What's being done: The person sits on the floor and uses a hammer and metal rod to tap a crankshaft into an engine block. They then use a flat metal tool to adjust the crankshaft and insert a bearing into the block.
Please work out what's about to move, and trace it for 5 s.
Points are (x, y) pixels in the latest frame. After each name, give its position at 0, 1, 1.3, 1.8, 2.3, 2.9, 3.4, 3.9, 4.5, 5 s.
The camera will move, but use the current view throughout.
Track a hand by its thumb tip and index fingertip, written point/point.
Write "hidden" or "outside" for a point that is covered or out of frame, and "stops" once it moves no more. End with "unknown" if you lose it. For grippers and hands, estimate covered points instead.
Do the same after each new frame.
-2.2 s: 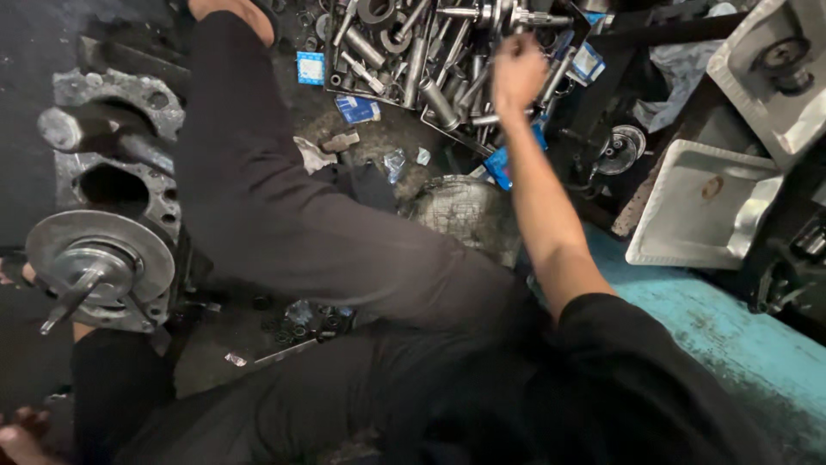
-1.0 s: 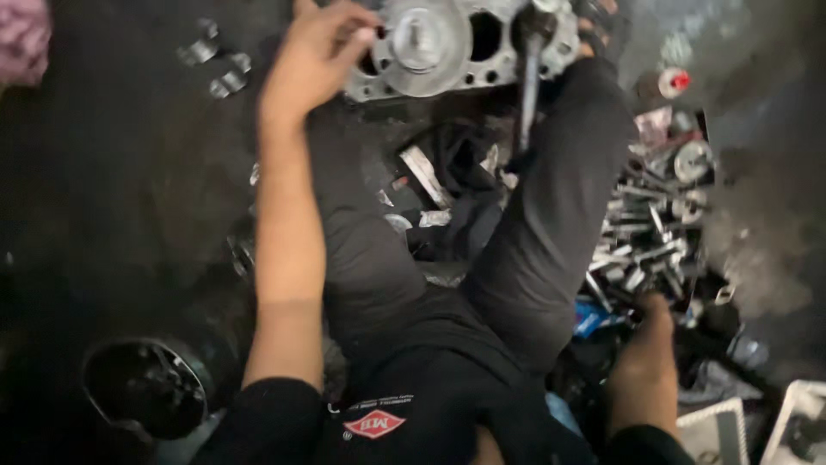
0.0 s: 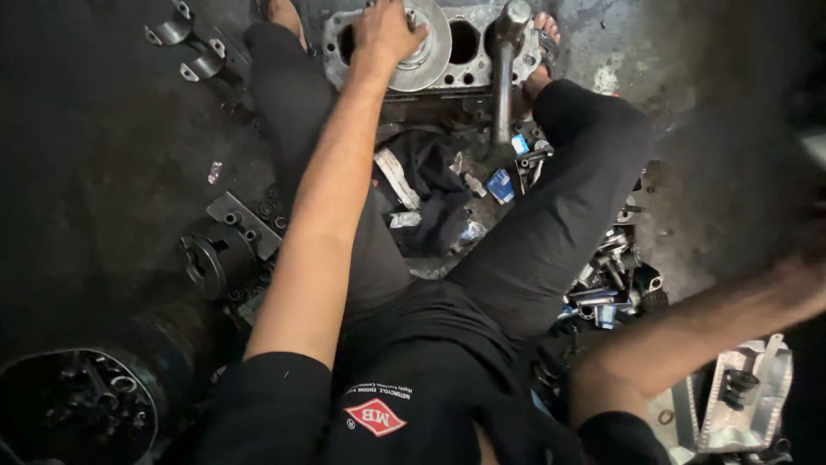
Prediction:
steel crankshaft with connecting rod: (412, 43) (448, 41) (448, 34) (448, 38) (447, 30) (448, 12) (433, 40) (458, 41) (437, 39) (446, 39)
short round metal rod: hidden (471, 41) (475, 32) (469, 53) outside hidden hidden hidden (406, 8) outside
left hand: (437, 23)/outside outside/(445, 24) (440, 2)/(446, 29) (466, 77)/outside (457, 69)/outside (450, 31)/outside (454, 29)/(454, 14) (448, 21)/(454, 12) (434, 32)/(426, 23) outside
right hand: (793, 187)/(798, 180) (433, 39)/(450, 2) (439, 22)/outside (460, 53)/(449, 5) outside outside unknown

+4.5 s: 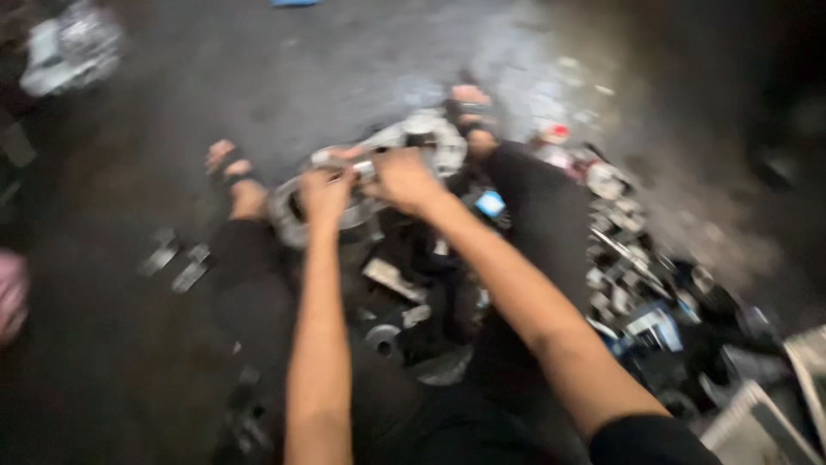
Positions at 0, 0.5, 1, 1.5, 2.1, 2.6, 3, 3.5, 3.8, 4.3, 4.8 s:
short steel sledgehammer: (421, 137) (421, 137) (421, 137) (426, 146) (523, 109) (720, 220) (525, 174) (483, 191) (470, 194) (535, 77) (383, 167)
short round metal rod: (324, 160) (343, 145) (347, 165) (341, 166) (391, 161) (360, 153) (379, 163) (378, 165) (373, 161) (373, 154) hidden
left hand: (355, 167)/(347, 162) (362, 131)/(370, 124) (356, 141)/(368, 144) (355, 150)/(368, 149) (398, 150)/(397, 146) (372, 141)/(379, 147) (387, 153)/(388, 153) (389, 157)/(388, 152) (381, 149)/(382, 149) (380, 143)/(376, 137) (408, 154)/(397, 140)
right hand: (359, 189)/(370, 165) (355, 188)/(362, 153) (369, 183)/(389, 139) (415, 182)/(432, 145) (474, 172)/(518, 130) (612, 229)/(634, 199) (486, 221)/(490, 210) (466, 234)/(467, 215) (456, 236)/(457, 211) (681, 165)/(563, 135) (384, 198)/(391, 192)

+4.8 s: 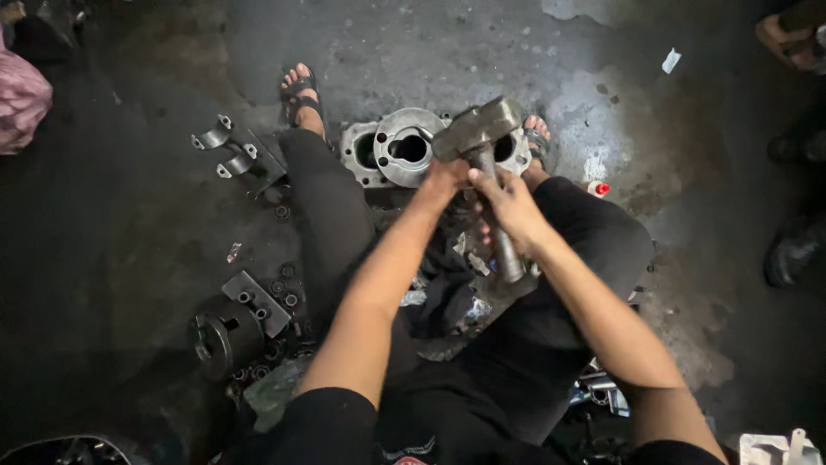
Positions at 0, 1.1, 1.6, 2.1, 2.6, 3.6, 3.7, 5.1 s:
short steel sledgehammer: (483, 149) (505, 145) (509, 138) (509, 138) (509, 138) (505, 146) (506, 146) (528, 115)
short round metal rod: hidden (455, 147) (409, 122) (416, 143) (417, 117) (459, 125) (459, 124) (451, 132)
left hand: (495, 150)/(490, 135) (479, 133)/(485, 130) (418, 132)/(409, 131) (430, 150)/(419, 134) (444, 93)/(467, 88) (477, 107)/(478, 118) (475, 105)/(476, 117) (471, 116)/(471, 127)
right hand: (471, 175)/(473, 173) (475, 156)/(477, 146) (479, 148)/(472, 136) (481, 152)/(467, 128) (476, 155)/(465, 133) (487, 164)/(515, 146) (487, 161)/(512, 145) (510, 115)/(525, 111)

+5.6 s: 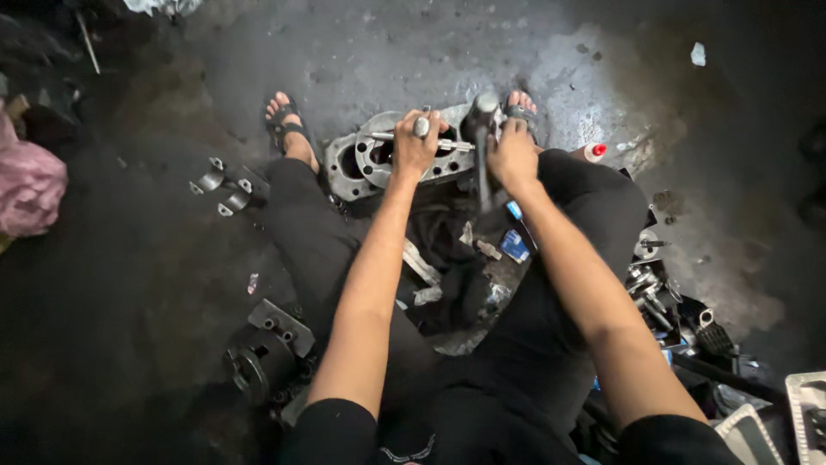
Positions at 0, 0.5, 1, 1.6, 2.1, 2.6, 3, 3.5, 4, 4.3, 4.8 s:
steel crankshaft with connecting rod: (421, 142) (418, 147) (417, 148) (395, 133) (427, 209) (428, 153) (390, 135) (381, 123) (396, 124) (385, 122) (392, 125)
left hand: (440, 107)/(445, 121) (420, 170)/(402, 164) (496, 294)/(487, 263) (379, 192)/(374, 181) (384, 125)/(418, 133) (399, 157)/(422, 105) (351, 132)/(362, 106) (337, 124)/(349, 97) (354, 124)/(368, 104) (343, 122)/(357, 99) (347, 122)/(361, 100)
right hand: (480, 123)/(498, 114) (440, 146)/(437, 138) (424, 153)/(426, 151) (423, 138)/(425, 152) (451, 188)/(438, 193) (455, 159)/(463, 173) (459, 104)/(421, 146) (439, 178)/(459, 199) (416, 148)/(416, 162) (449, 156)/(469, 179) (417, 147)/(418, 164)

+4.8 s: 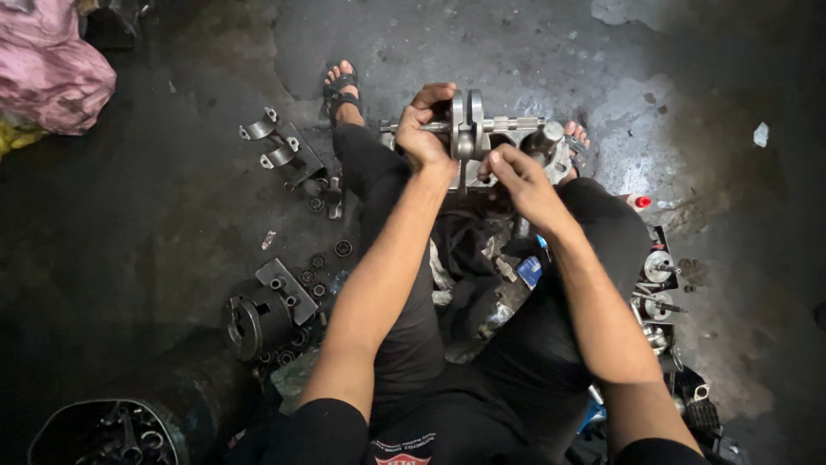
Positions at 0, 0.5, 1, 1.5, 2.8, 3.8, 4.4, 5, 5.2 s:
steel crankshaft with connecting rod: (466, 125) (454, 120) (446, 132) (395, 101) (641, 199) (658, 207) (657, 209) (645, 206) (631, 202)
flat metal strip with a hole: hidden hidden hidden hidden outside outside outside outside (786, 188)
left hand: (422, 110)/(444, 92) (411, 106)/(431, 80) (409, 110)/(441, 90) (387, 101)/(411, 82) (607, 156)/(665, 101) (647, 145)/(690, 99) (639, 145)/(681, 103) (627, 141)/(642, 127) (614, 130)/(625, 118)
right hand: (492, 154)/(485, 171) (491, 198)/(499, 202) (487, 194)/(480, 160) (526, 216)/(528, 191) outside (788, 198)/(795, 143) (773, 190)/(778, 135) (786, 188)/(773, 130) (774, 189)/(756, 120)

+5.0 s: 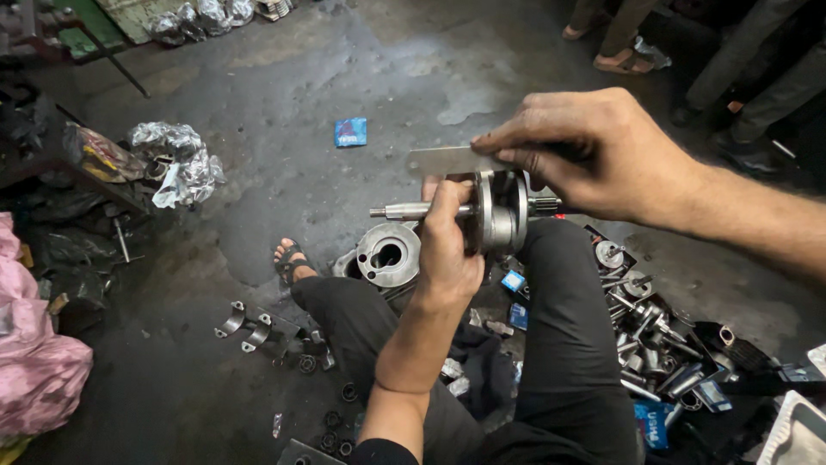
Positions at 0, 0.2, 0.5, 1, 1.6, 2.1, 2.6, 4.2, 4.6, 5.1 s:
steel crankshaft with connecting rod: (498, 211) (492, 213) (482, 219) (483, 222) (489, 214) (487, 215) (488, 216) (467, 246) (444, 252) (337, 274)
flat metal strip with a hole: (465, 160) (453, 163) (438, 169) (441, 172) (445, 165) (442, 164) (444, 166) (414, 201) (390, 206) (736, 220)
left hand: (461, 182)/(463, 172) (451, 181)/(454, 172) (437, 185)/(437, 150) (439, 190)/(445, 172) (445, 180)/(456, 168) (438, 178)/(448, 153) (446, 181)/(446, 159) (418, 215)/(425, 181) (404, 223)/(417, 206) (303, 247)/(311, 227)
right hand: (517, 161)/(483, 142) (513, 164)/(473, 143) (510, 171)/(463, 150) (513, 174)/(463, 154) (499, 174)/(467, 151) (494, 171)/(467, 149) (492, 173)/(469, 152) (493, 201)/(441, 185) (468, 200)/(426, 188) (802, 238)/(774, 212)

